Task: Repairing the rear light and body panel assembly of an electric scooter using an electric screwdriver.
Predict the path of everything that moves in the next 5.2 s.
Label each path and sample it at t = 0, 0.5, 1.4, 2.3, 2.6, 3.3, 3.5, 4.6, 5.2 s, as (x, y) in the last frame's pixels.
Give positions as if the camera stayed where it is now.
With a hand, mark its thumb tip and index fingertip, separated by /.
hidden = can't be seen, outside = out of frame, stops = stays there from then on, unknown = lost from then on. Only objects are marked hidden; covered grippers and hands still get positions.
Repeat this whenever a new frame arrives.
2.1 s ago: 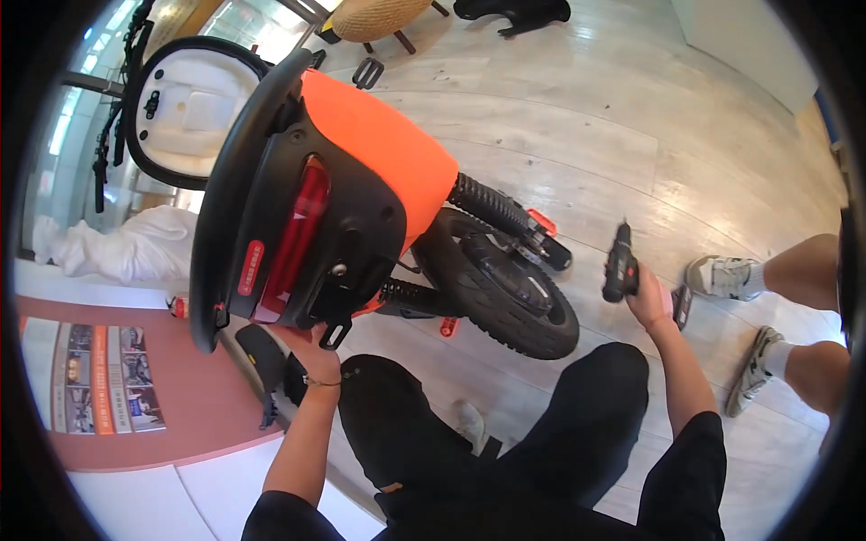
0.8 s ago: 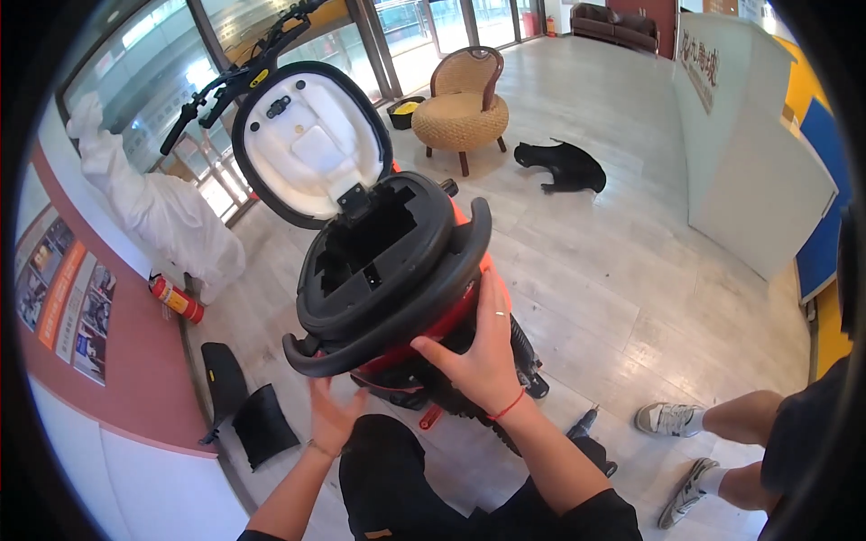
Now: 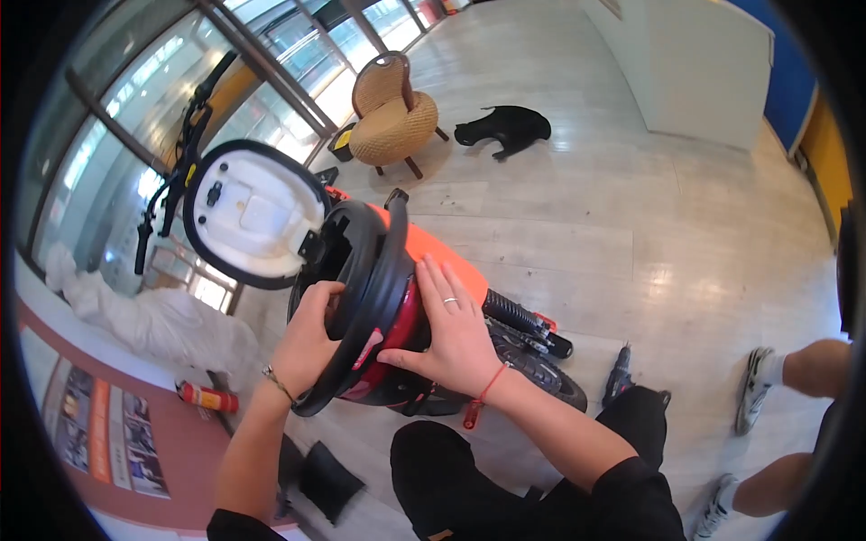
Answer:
black rear panel with red tail light: (395, 338) (403, 335) (395, 336) (406, 340) (408, 337) (390, 332) (379, 331) (388, 335) (393, 336)
left hand: (374, 338)/(343, 287) (381, 347)/(345, 274) (367, 340)/(345, 288) (381, 332)/(352, 270) (384, 326)/(354, 267) (357, 319)/(347, 281) (345, 318)/(338, 285) (345, 305)/(339, 278) (345, 302)/(341, 281)
right hand: (389, 355)/(428, 264) (415, 354)/(447, 279) (435, 360)/(472, 293) (415, 392)/(471, 321) (420, 394)/(467, 328) (429, 374)/(423, 351) (431, 373)/(429, 357) (453, 364)/(454, 353) (452, 352)/(454, 343)

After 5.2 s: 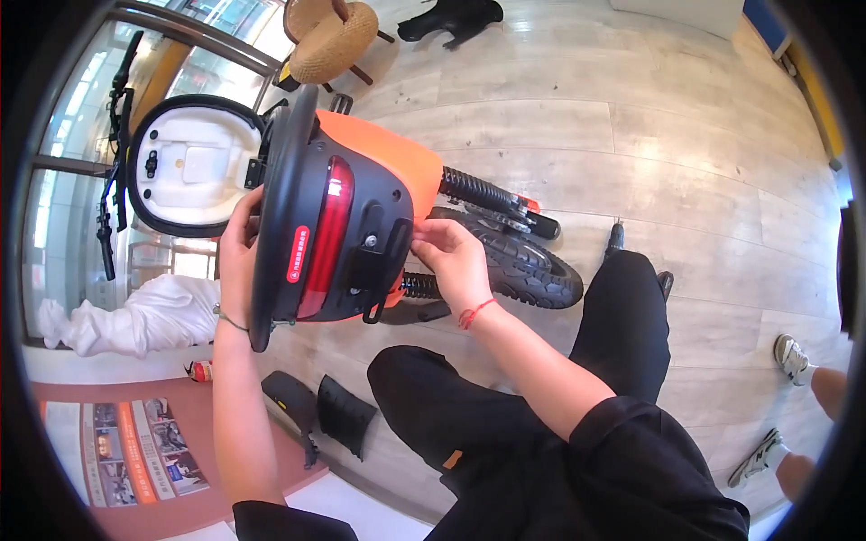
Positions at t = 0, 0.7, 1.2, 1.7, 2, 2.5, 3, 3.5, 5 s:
left hand: (278, 214)/(273, 194) (280, 214)/(273, 182) (281, 216)/(273, 183) (280, 216)/(270, 184) (277, 220)/(272, 194) (277, 222)/(268, 191) (290, 227)/(271, 191) (308, 245)/(273, 189) (296, 240)/(276, 202)
right hand: (415, 245)/(415, 233) (406, 263)/(404, 250) (415, 232)/(408, 222) (406, 241)/(404, 228) (399, 255)/(397, 232) (392, 262)/(385, 238) (396, 260)/(410, 230) (390, 258)/(411, 242) (370, 296)/(384, 287)

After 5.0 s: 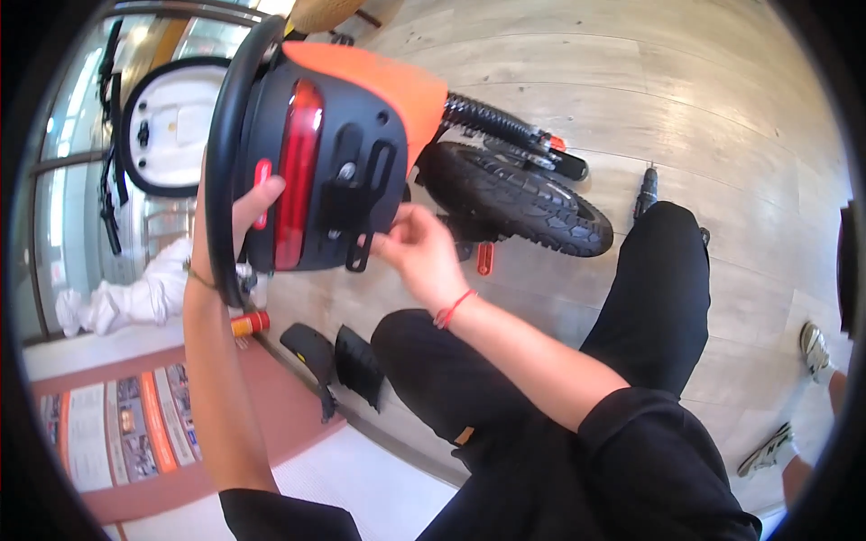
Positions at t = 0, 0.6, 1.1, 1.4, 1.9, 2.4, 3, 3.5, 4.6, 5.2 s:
black rear panel with red tail light: (314, 176) (321, 214) (318, 217) (322, 201) (333, 168) (322, 173) (322, 175) (324, 175) (334, 174) (317, 199)
left hand: (274, 183)/(254, 145) (290, 196)/(270, 127) (292, 226)/(266, 133) (287, 202)/(271, 153) (282, 223)/(246, 127) (281, 228)/(256, 143) (283, 232)/(251, 139) (287, 230)/(246, 134) (285, 218)/(246, 131) (264, 233)/(240, 124)
right hand: (365, 241)/(382, 229) (375, 223)/(417, 188) (372, 231)/(383, 200) (382, 227)/(400, 191) (430, 126)/(443, 108) (449, 115)/(462, 102) outside (335, 36)/(344, 51) (402, 210)/(414, 180) (365, 252)/(391, 196)

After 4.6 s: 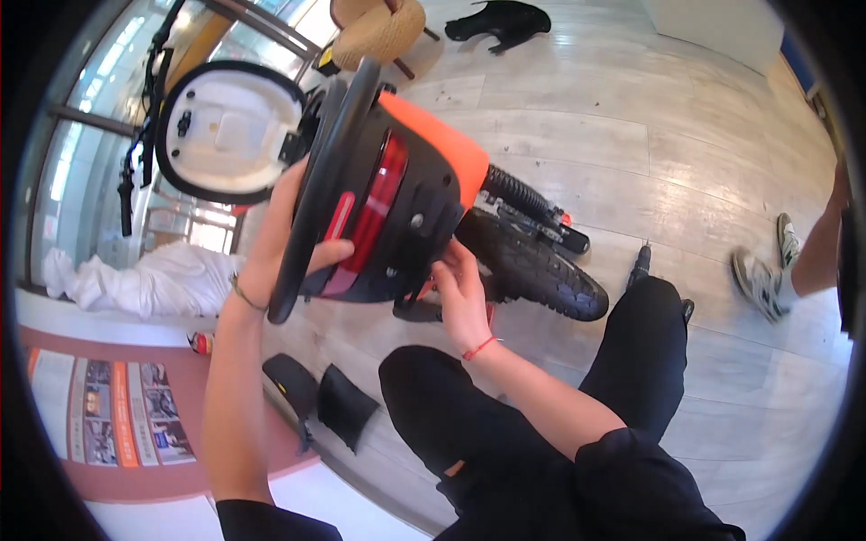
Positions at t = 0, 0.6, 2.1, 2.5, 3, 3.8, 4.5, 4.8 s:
black rear panel with red tail light: (387, 219) (362, 255) (381, 225) (384, 220) (379, 243) (375, 250) (377, 265) (341, 285)
left hand: (350, 250)/(320, 158) (343, 258)/(329, 151) (300, 202)/(299, 171) (340, 338)/(339, 332) (387, 301)/(377, 306) (407, 287)/(402, 301) (405, 310)/(399, 311) (293, 342)/(270, 336)
right hand: (436, 263)/(447, 237) (398, 294)/(427, 248) (421, 290)/(439, 255) (431, 301)/(434, 283) (421, 256)/(426, 251) (435, 244)/(437, 240) (438, 247)/(440, 249) (503, 279)/(499, 275)

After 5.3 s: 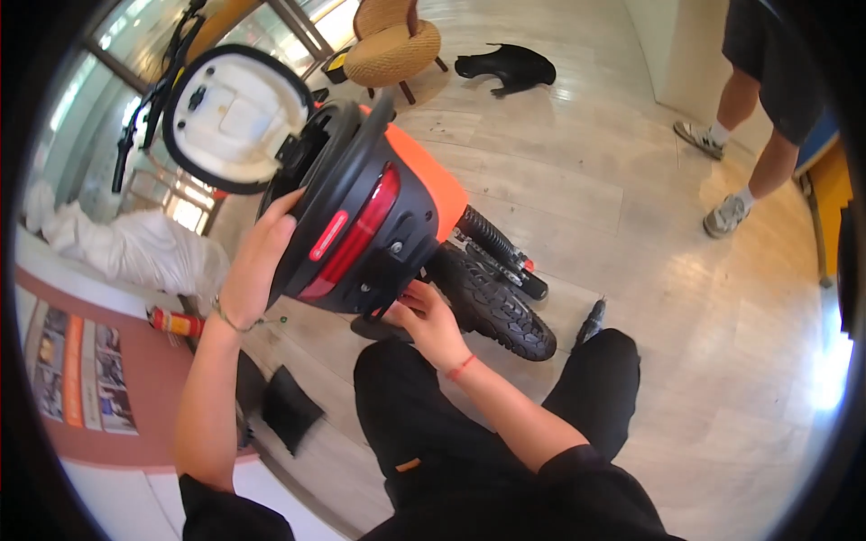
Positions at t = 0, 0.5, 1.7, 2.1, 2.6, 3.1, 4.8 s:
left hand: (288, 213)/(307, 193) (274, 217)/(298, 198) (249, 234)/(269, 210) (233, 232)/(251, 205) (247, 236)/(244, 210) (264, 246)/(251, 222) (325, 226)/(296, 205)
right hand: (394, 305)/(401, 289) (380, 298)/(389, 280) (432, 232)/(439, 222) (467, 273)/(472, 260) (647, 377)/(649, 374) (595, 370)/(607, 349) (598, 359)/(610, 338)

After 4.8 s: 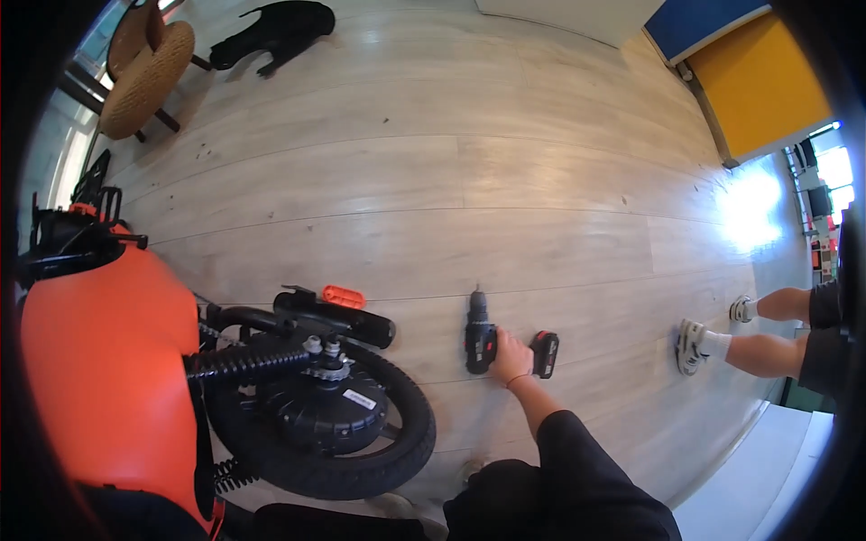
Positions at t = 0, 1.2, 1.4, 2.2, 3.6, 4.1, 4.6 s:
black cordless electric screwdriver: (482, 338) (523, 307) stops
small screw: hidden hidden hidden hidden (242, 501) (164, 487) (156, 489)
right hand: (495, 358)/(499, 330) (526, 302)/(521, 280) (504, 279)/(498, 269) (397, 130)/(391, 124) (242, 512)/(238, 483) (177, 499)/(164, 478) (168, 495)/(160, 486)

